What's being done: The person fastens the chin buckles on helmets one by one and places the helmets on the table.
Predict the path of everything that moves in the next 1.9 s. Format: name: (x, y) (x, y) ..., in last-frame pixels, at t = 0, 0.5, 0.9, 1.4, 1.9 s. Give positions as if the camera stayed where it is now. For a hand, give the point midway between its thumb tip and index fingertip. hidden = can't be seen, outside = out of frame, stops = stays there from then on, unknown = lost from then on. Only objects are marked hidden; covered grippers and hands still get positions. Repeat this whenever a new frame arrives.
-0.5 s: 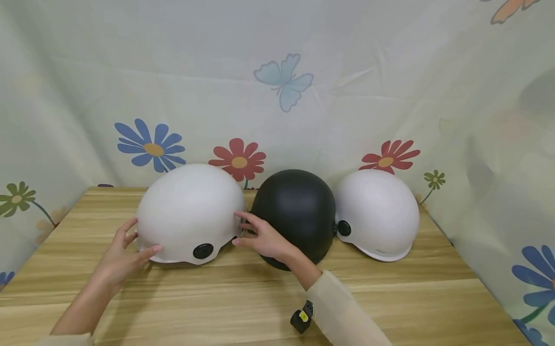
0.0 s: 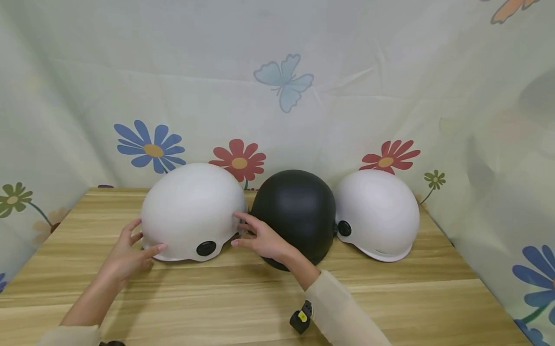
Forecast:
right hand: (229, 226) (229, 227) (231, 230) (248, 227) (289, 217)

